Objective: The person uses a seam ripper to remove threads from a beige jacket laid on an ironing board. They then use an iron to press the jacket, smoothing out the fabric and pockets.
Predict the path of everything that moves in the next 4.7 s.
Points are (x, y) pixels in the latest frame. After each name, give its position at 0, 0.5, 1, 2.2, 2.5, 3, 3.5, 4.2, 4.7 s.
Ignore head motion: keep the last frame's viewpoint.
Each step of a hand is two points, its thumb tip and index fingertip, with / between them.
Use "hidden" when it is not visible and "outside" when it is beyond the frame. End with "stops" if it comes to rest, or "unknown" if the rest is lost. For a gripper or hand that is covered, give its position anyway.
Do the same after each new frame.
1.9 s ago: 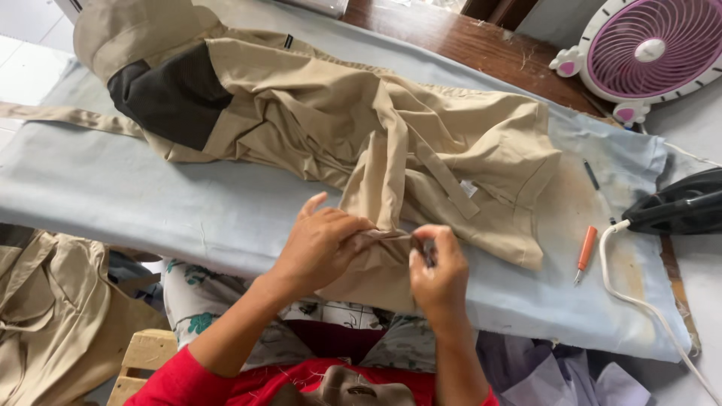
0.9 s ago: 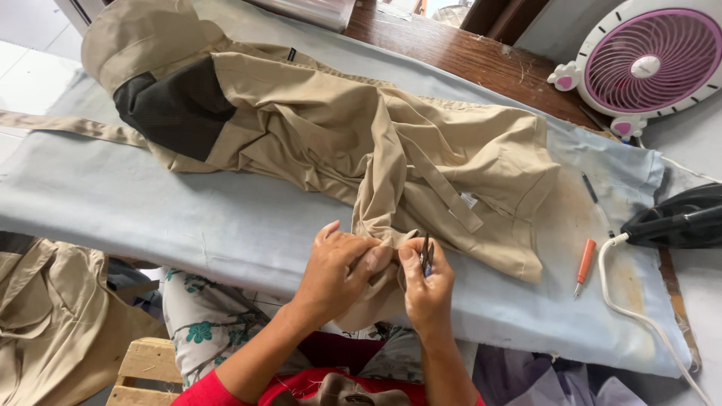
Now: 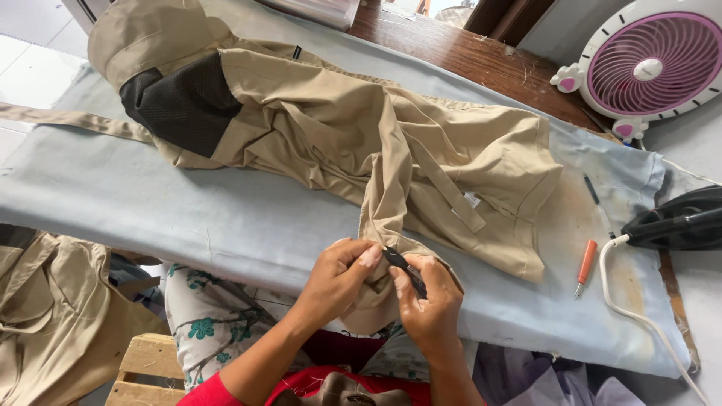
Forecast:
small black thread snips: (404, 268) (437, 273) (399, 297) (405, 259) (412, 266) (405, 287) (472, 268) (394, 239) (377, 303)
left hand: (378, 253)/(356, 280) (355, 283)/(363, 275) (352, 298)/(370, 288) (248, 252)/(250, 243) (296, 269)/(309, 255) (316, 276)/(324, 258) (95, 171)/(24, 100) (343, 259)/(352, 234) (361, 286)/(360, 258)
right hand: (397, 275)/(406, 266) (422, 278)/(432, 266) (376, 289)/(378, 306) (390, 256)/(389, 254) (396, 259)/(403, 239) (380, 294)/(372, 293) (456, 258)/(455, 264) (377, 245)/(380, 223) (363, 297)/(358, 268)

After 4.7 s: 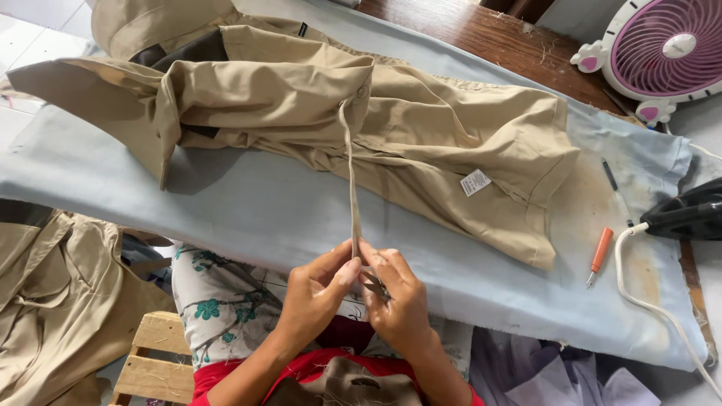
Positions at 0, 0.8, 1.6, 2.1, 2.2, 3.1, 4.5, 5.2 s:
beige jacket with dark panel: (338, 113) (339, 116) (332, 113) (328, 117) (330, 118) (334, 122) (287, 113) (343, 76)
small black thread snips: (377, 286) (421, 229) (410, 147) (416, 216) (368, 208) (387, 223) (574, 197) hidden
left hand: (361, 270)/(360, 241) (306, 249)/(312, 234) (183, 237)/(189, 223) (157, 235)/(159, 218) (163, 240)/(162, 223) (256, 104)/(245, 122) (150, 146)/(169, 157) (256, 42)/(263, 52)
right hand: (362, 281)/(358, 251) (395, 230)/(405, 265) (378, 161)/(382, 173) (387, 228)/(378, 229) (334, 212)/(345, 211) (369, 227)/(363, 230) (545, 195)/(549, 201) (515, 134)/(530, 121)

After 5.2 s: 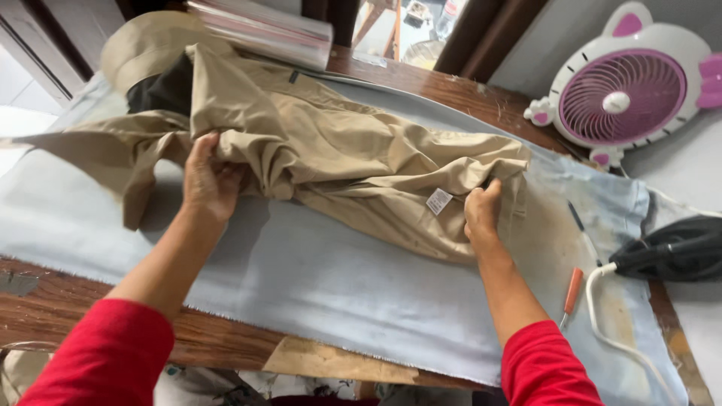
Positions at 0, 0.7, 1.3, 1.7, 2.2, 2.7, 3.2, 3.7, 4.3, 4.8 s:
beige jacket with dark panel: (310, 147) (337, 185) (349, 200) (349, 226) (344, 219) (315, 239) (315, 239) (302, 259) (305, 251) (300, 255)
small black thread snips: hidden hidden hidden hidden (346, 242) (349, 244) (353, 245) (331, 282) (298, 336) (281, 302)
light blue ironing cloth: (316, 231) (316, 231) (330, 282) (317, 354) stops
left hand: (218, 135)/(226, 140) (44, 219)/(9, 211) (33, 254)/(44, 267) outside (161, 283)/(157, 239) (258, 306)/(207, 248) (231, 319)/(205, 279) (223, 303)/(221, 302) (262, 309)/(254, 307) (247, 315)/(248, 318)
right hand: (483, 193)/(495, 179) (560, 312)/(560, 302) (556, 301)/(562, 284) (492, 259)/(486, 242) (351, 261)/(347, 232) (356, 263)/(351, 230) (359, 264)/(353, 230) (254, 398)/(234, 367) (295, 345)/(285, 328) (290, 325)/(280, 294)

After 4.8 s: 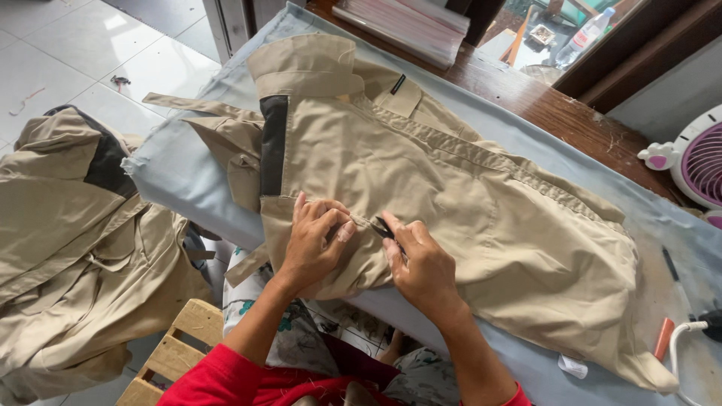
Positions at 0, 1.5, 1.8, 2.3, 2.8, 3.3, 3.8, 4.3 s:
beige jacket with dark panel: (412, 197) (415, 196) (418, 198) (423, 199) stops
small black thread snips: (385, 229) (366, 211) (358, 211) (349, 211) (331, 215) (329, 214) (329, 214) (323, 196)
left hand: (354, 231)/(352, 235) (321, 223)/(323, 215) (324, 218)/(318, 214) (320, 207)/(314, 208) (319, 206)/(315, 210) (318, 206)/(314, 210) (317, 206)/(315, 209) (291, 190)/(299, 194)
right hand: (387, 249)/(385, 223) (364, 200)/(358, 190) (353, 203)/(348, 192) (350, 225)/(345, 208) (340, 228)/(334, 221) (338, 229)/(334, 219) (342, 228)/(341, 222) (324, 205)/(317, 193)

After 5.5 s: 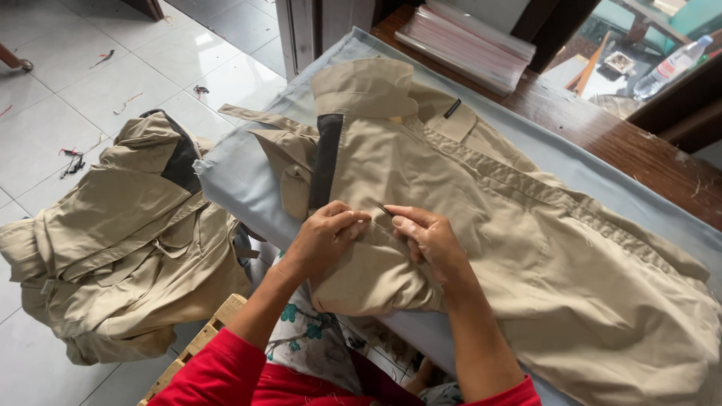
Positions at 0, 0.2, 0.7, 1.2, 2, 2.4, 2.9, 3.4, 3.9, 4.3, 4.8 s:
beige jacket with dark panel: (472, 226) (471, 223) (461, 221) (461, 221) (461, 221) (461, 221) (457, 220) (455, 218) (456, 222) (454, 223) (448, 222)
small black thread snips: (389, 213) (391, 217) (392, 226) (447, 232) (452, 254) (460, 259) (467, 266) (464, 267) (446, 264) (422, 266) (415, 260)
left hand: (364, 232)/(369, 222) (371, 237)/(369, 235) (316, 229)/(321, 239) (393, 260)/(405, 253) (409, 255)/(400, 250) (366, 300)/(348, 342) (416, 266)/(411, 264) (405, 263)/(399, 263) (401, 252)/(394, 252) (386, 227)/(384, 232) (384, 224)/(384, 229)
right hand: (396, 226)/(391, 214) (398, 229)/(392, 216) (402, 244)/(392, 226) (434, 236)/(426, 242) (450, 272)/(444, 252) (455, 275)/(452, 256) (450, 271)/(446, 261) (448, 270)/(441, 262) (435, 274)/(431, 253) (425, 282)/(426, 277) (421, 280)/(418, 273)

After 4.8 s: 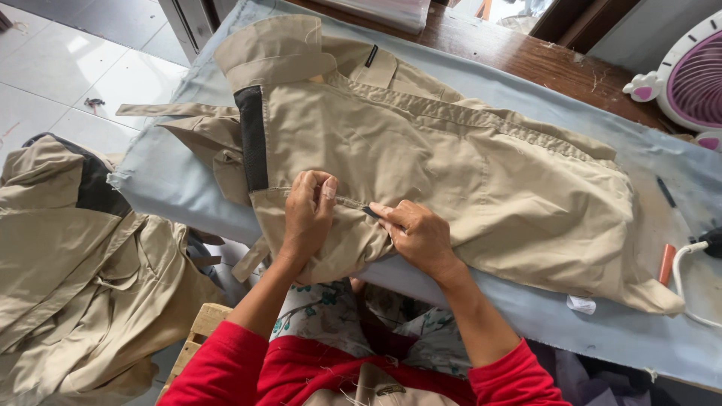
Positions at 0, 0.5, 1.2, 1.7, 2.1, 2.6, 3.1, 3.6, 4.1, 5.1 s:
beige jacket with dark panel: (393, 167) (383, 170) (390, 167) (403, 164) (408, 164) (410, 161) (395, 166) (384, 162) (397, 174) (426, 32)
small black thread snips: (371, 211) (370, 212) (368, 210) (361, 210) (403, 228) (428, 171) (503, 188) (548, 188) (578, 149) hidden
left hand: (331, 184)/(333, 190) (327, 183)/(328, 187) (324, 182)/(325, 189) (327, 184)/(330, 190) (332, 181)/(334, 186) (338, 182)/(336, 186) (337, 188)/(336, 194) (332, 182)/(328, 185) (310, 91)/(300, 22) unknown
right hand: (382, 228)/(378, 222) (380, 228)/(375, 220) (378, 228)/(375, 223) (364, 222)/(362, 214) (383, 235)/(386, 259) (433, 187)/(434, 177) (494, 179)/(486, 198) (536, 187)/(525, 201) (563, 168)/(562, 147) outside/(715, 63)

